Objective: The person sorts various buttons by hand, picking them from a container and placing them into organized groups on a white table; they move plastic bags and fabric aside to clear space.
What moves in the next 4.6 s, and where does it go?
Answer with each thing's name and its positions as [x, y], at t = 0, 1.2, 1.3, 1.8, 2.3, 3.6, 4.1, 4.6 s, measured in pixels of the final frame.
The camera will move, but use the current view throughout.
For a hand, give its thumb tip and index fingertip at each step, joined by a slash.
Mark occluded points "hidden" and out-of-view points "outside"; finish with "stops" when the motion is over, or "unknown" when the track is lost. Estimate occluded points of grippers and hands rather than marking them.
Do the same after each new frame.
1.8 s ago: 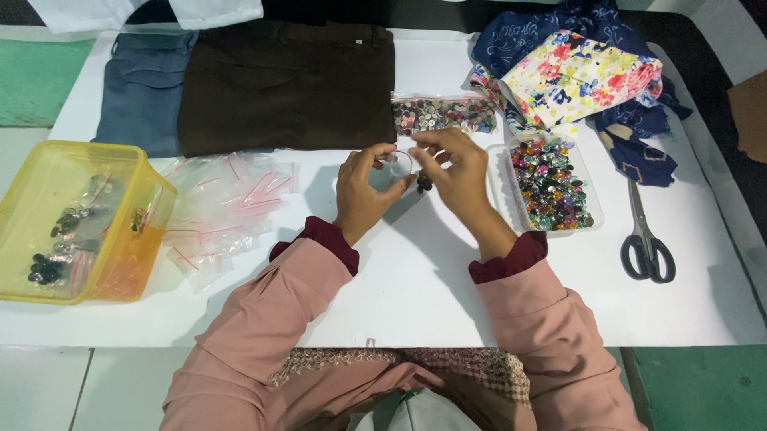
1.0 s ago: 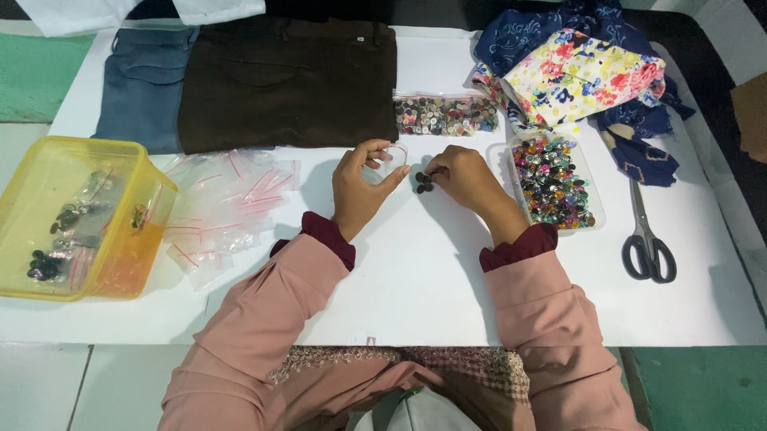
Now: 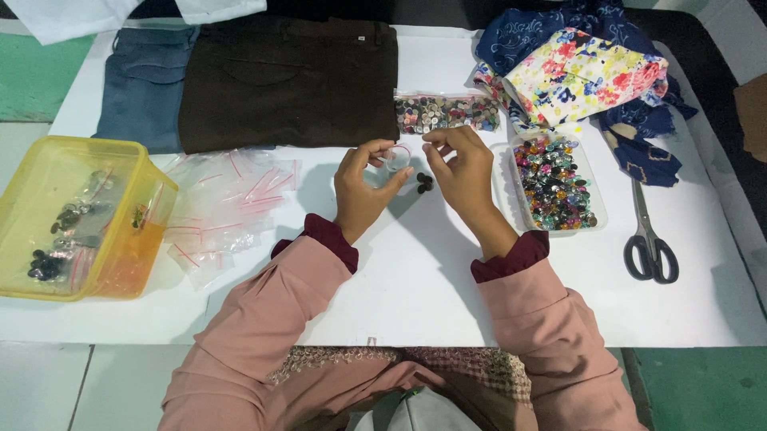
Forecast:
black button: [421, 177] [413, 148] [402, 154] hidden hidden hidden hidden hidden
left hand: [412, 169]/[391, 146] [414, 176]/[397, 149] [415, 176]/[398, 149] [409, 168]/[391, 144] [410, 169]/[392, 145] [404, 173]/[394, 148] [407, 173]/[393, 147] [405, 185]/[403, 176]
right hand: [428, 145]/[426, 140] [414, 149]/[414, 142] [408, 156]/[402, 151] [422, 159]/[424, 155] [421, 195]/[417, 187] [401, 164]/[404, 157] [417, 158]/[411, 145] [414, 150]/[413, 138]

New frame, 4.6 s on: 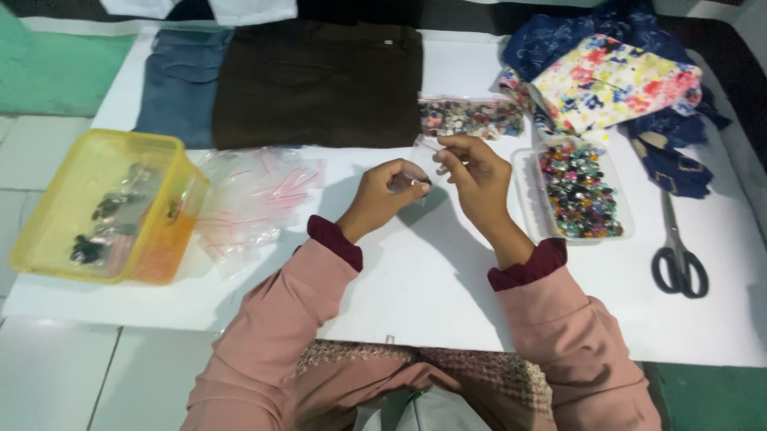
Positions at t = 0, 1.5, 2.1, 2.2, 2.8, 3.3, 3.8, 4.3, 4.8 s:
small clear zip bag: [423, 165] [100, 218] [113, 208] hidden hidden hidden hidden hidden hidden
left hand: [430, 187]/[428, 178] [43, 218]/[75, 206] [65, 202]/[81, 192] [85, 194]/[104, 183] [440, 186]/[442, 183] [571, 171]/[575, 161] [567, 178]/[571, 170] [565, 168]/[575, 164] [567, 183]/[573, 167]
right hand: [441, 152]/[440, 140] [128, 211]/[119, 220] [179, 181]/[144, 189] [225, 178]/[197, 180] [555, 139]/[546, 131] [604, 157]/[592, 142] [593, 168]/[586, 157] [599, 170]/[593, 153] [600, 167]/[590, 157]

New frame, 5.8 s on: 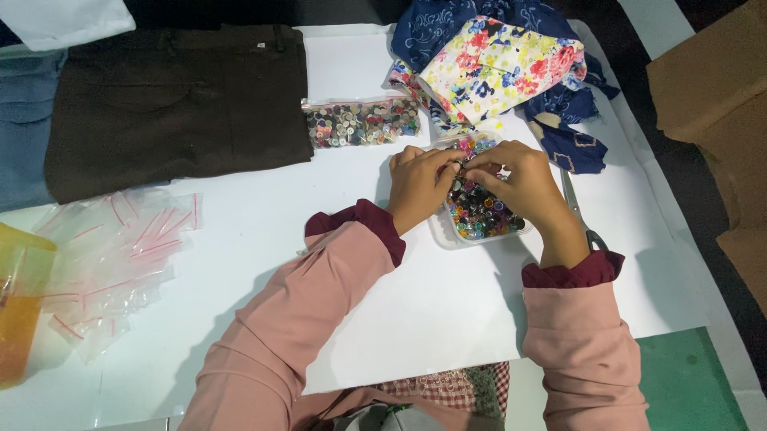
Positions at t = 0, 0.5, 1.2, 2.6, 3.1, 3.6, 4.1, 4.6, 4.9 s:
silver rhinestone button: hidden hidden hidden [372, 180] [356, 181] stops
left hand: [453, 166]/[462, 157] [452, 184]/[455, 173] [460, 173]/[458, 170] [351, 174]/[359, 169] [341, 181]/[353, 179] [343, 175]/[359, 159] [459, 179]/[465, 170] [466, 177]/[465, 174] [466, 175]/[467, 169]
right hand: [470, 175]/[466, 164] [479, 173]/[473, 161] [471, 173]/[469, 164] [377, 181]/[377, 183] [365, 182]/[365, 181] [368, 189]/[360, 179] [492, 158]/[498, 150] [488, 172]/[488, 164] [492, 162]/[489, 155]

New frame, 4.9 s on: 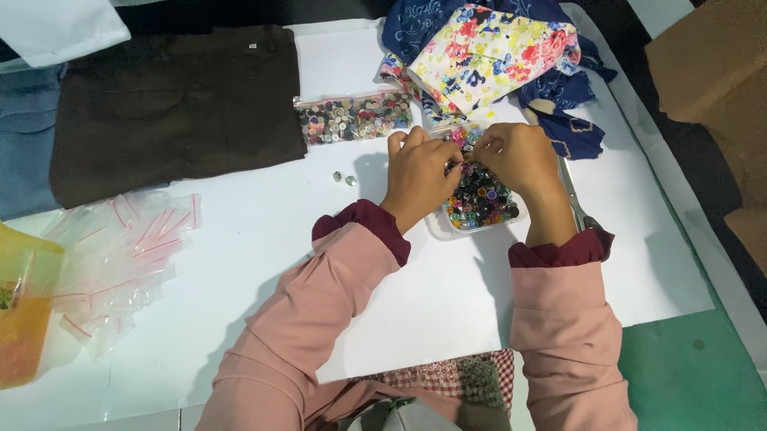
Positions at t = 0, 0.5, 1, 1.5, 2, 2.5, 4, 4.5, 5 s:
silver rhinestone button: hidden [379, 167] [333, 179] [333, 184] [333, 188] [333, 188] [333, 188] hidden hidden
silver rhinestone button: hidden [416, 145] [347, 181] [350, 185] [344, 183] [344, 183] [344, 183] hidden hidden
silver rhinestone button: hidden hidden hidden hidden hidden hidden hidden [350, 169] [335, 193]
left hand: [456, 168]/[456, 162] [372, 171]/[372, 168] [331, 190]/[328, 186] [337, 194]/[331, 180] [348, 178]/[338, 163] [451, 182]/[453, 171] [465, 163]/[465, 160] [347, 172]/[346, 168] [328, 203]/[333, 199]
right hand: [481, 154]/[478, 147] [424, 146]/[420, 145] [361, 189]/[357, 186] [362, 187]/[359, 183] [380, 170]/[379, 167] [488, 150]/[481, 140] [487, 149]/[475, 139] [388, 169]/[374, 168] [358, 197]/[351, 192]

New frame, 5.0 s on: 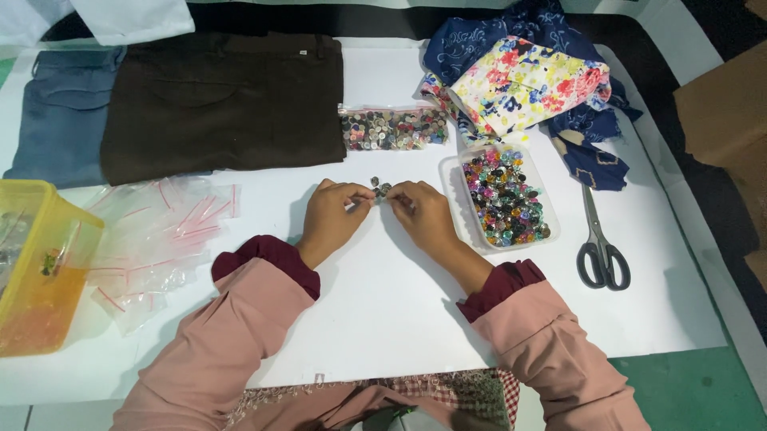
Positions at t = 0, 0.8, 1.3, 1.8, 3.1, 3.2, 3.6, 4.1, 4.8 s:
left hand: [367, 204]/[372, 200] [418, 197]/[427, 186] [485, 199]/[488, 194] [489, 193]/[491, 187] [488, 193]/[500, 179] [489, 192]/[504, 178] [485, 193]/[499, 172] [497, 179]/[499, 172] [482, 178]/[487, 169]
right hand: [395, 201]/[389, 196] [507, 164]/[500, 155] [506, 204]/[502, 184] [518, 181]/[511, 170] [513, 209]/[509, 193] [511, 208]/[508, 192] [508, 188]/[505, 178] [501, 184]/[501, 175] [499, 195]/[501, 184]

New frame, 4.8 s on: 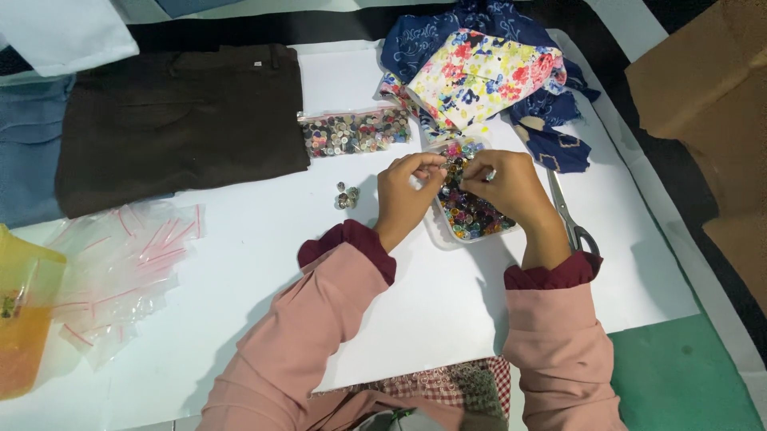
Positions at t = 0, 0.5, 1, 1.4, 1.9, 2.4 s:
silver rhinestone button: hidden [378, 201] [353, 207] stops
left hand: [441, 171]/[444, 162] [344, 205]/[345, 196] [335, 216]/[338, 209] [314, 213]/[311, 198] [105, 321]/[88, 299] [125, 337]/[95, 308]
right hand: [460, 186]/[461, 175] [376, 206]/[374, 199] [357, 211]/[356, 207] [359, 204]/[353, 195] [228, 279]/[214, 281] [139, 316]/[130, 313]

